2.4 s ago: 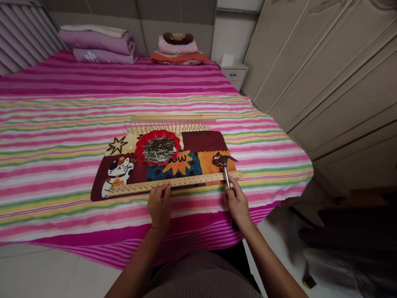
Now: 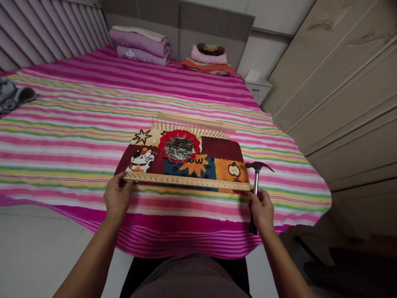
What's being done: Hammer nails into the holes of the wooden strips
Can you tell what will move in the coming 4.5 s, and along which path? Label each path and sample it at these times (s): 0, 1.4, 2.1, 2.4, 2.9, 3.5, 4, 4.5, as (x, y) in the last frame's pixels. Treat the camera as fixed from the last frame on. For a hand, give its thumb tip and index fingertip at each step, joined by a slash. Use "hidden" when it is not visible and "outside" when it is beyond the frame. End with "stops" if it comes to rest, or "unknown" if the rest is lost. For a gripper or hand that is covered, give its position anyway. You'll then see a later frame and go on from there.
metal nail: hidden hidden (170, 155) (163, 166) (158, 174) (171, 180) (173, 178) (174, 178)
left hand: (131, 179)/(126, 173) (169, 151)/(171, 153) (172, 158)/(169, 154) (162, 168)/(163, 164) (161, 176)/(155, 172) (173, 181)/(170, 181) (172, 180)/(172, 181) (174, 179)/(174, 181)

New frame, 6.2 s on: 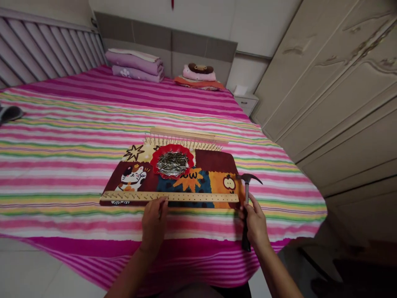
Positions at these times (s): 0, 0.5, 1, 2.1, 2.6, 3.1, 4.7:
metal nail: hidden hidden hidden (174, 207) (172, 202) (172, 196) (173, 196)
left hand: (166, 202)/(167, 199) (166, 172)/(163, 174) unknown
right hand: (243, 199)/(246, 191) (244, 203)/(245, 198) (243, 203)/(245, 199) stops

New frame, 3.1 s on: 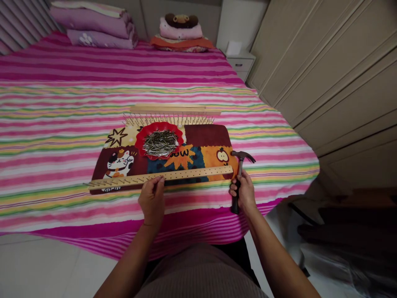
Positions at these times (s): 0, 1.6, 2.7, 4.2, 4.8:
claw hammer: (239, 175) hidden (241, 165) (243, 173) (244, 173)
left hand: (162, 179)/(162, 179) (165, 179)/(166, 180) (163, 182)/(166, 179) (151, 148)/(148, 150) (155, 157)/(152, 152)

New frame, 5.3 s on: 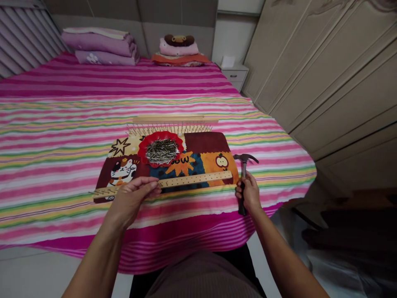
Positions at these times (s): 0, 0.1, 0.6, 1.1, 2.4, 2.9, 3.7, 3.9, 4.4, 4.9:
claw hammer: (243, 177) (243, 177) (243, 177) (243, 178) hidden (189, 194) (241, 178) (251, 176) stops
metal nail: (159, 180) (161, 185) (164, 194) (168, 190) (169, 183) (169, 183) hidden hidden hidden hidden
left hand: (158, 184)/(155, 180) (159, 189)/(157, 184) (164, 196)/(161, 195) (168, 189)/(163, 191) (171, 185)/(173, 186) (172, 185)/(174, 188) (171, 187)/(173, 186) (165, 188)/(167, 185) (158, 159)/(157, 161) (156, 158)/(155, 159)

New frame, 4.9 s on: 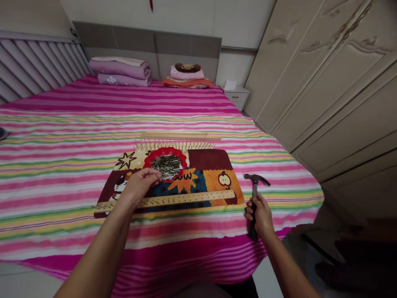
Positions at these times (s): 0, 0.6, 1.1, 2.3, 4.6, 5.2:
claw hammer: (254, 199) (255, 201) (254, 199) (198, 213) (250, 193) (251, 193)
wooden strip with holes: (168, 199) (168, 199) (168, 199) (165, 201) (154, 202) (157, 202)
metal nail: (160, 174) (166, 206) (176, 199) (176, 200) hidden hidden
left hand: (161, 175)/(159, 176) (167, 206)/(163, 207) (177, 202)/(179, 201) (178, 203)/(180, 203) (90, 201)/(87, 192) (169, 179)/(168, 178)
right hand: (251, 196)/(254, 195) (252, 197)/(254, 196) (252, 197)/(255, 196) (208, 226)/(197, 206) (243, 192)/(248, 185) (245, 191)/(250, 186)

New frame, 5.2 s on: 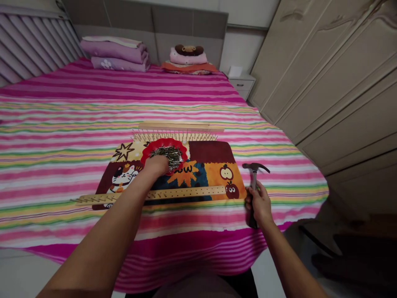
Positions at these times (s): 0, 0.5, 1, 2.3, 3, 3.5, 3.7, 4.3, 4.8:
claw hammer: (253, 188) (252, 189) (253, 189) (253, 189) (254, 189) (223, 202) (197, 212) (189, 210) (244, 190)
metal nail: hidden (159, 160) (149, 156) (169, 196) (172, 195) (170, 194) (170, 194) (170, 195) hidden
left hand: (168, 172)/(167, 171) (163, 162)/(159, 163) (153, 160)/(148, 155) (169, 197)/(168, 196) (170, 196)/(171, 198) stops
right hand: (248, 186)/(252, 181) (247, 185)/(250, 180) (247, 187)/(250, 180) (248, 189)/(252, 182) (248, 188)/(252, 181) (228, 217)/(223, 196) (206, 225)/(196, 204) (199, 223)/(186, 201) (241, 187)/(241, 179)

